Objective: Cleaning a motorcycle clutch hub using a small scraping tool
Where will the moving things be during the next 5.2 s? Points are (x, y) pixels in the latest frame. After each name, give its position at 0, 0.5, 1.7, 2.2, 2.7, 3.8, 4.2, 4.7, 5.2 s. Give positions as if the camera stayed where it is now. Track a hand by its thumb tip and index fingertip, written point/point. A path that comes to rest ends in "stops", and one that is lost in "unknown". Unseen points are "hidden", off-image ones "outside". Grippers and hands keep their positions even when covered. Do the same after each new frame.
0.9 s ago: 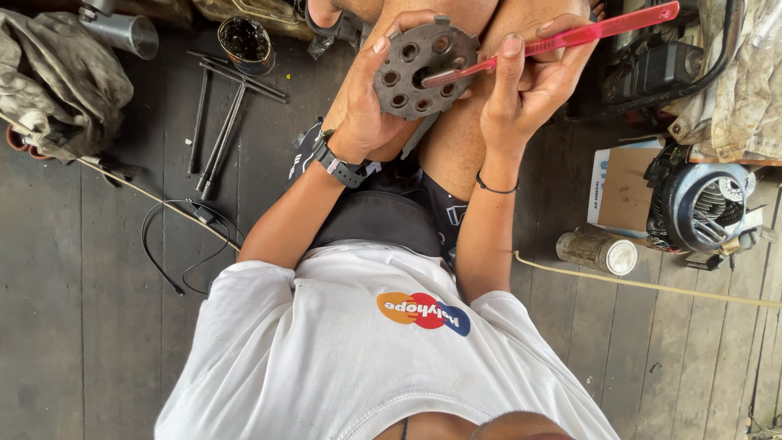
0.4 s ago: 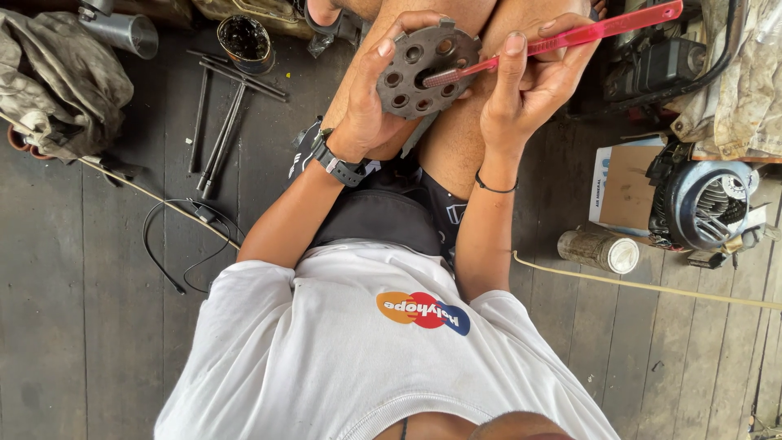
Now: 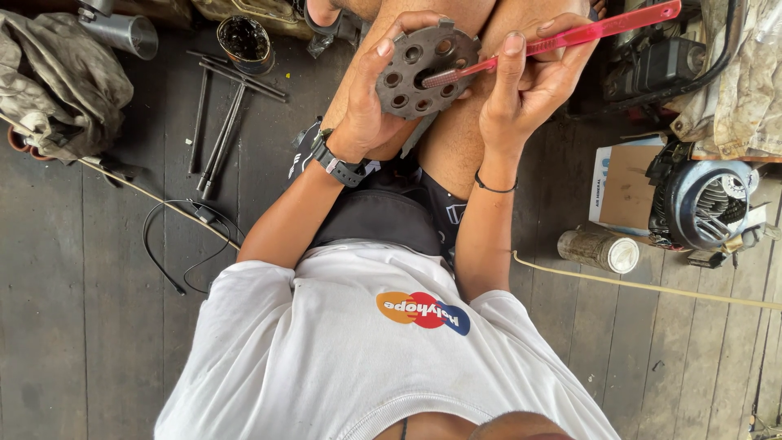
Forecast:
red toothbrush: (551, 43) (548, 44) (544, 51) (543, 52) (542, 51) (547, 52) (551, 54) (555, 59) (546, 55)
right hand: (519, 35)/(546, 27) (513, 38)/(544, 23) (504, 43)/(534, 36) (505, 44)/(530, 38) (505, 44)/(528, 39) (521, 44)/(552, 24) (524, 46)/(561, 21) (533, 46)/(544, 44) (508, 49)/(530, 42)

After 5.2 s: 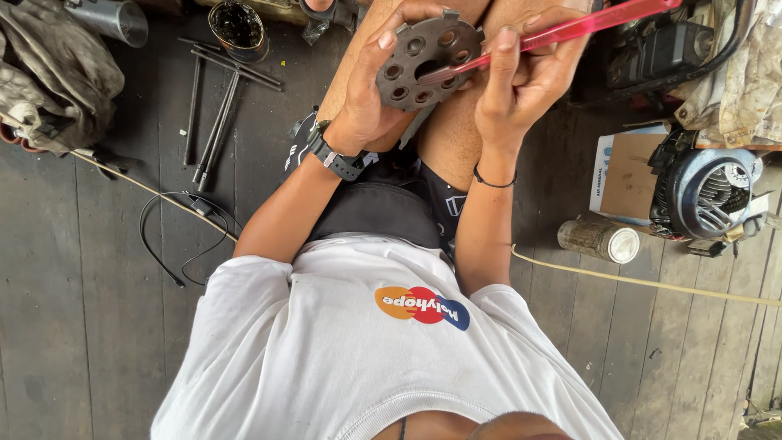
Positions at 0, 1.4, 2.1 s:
right hand: (510, 31)/(533, 24) (528, 30)/(544, 28) (531, 31)/(547, 33)

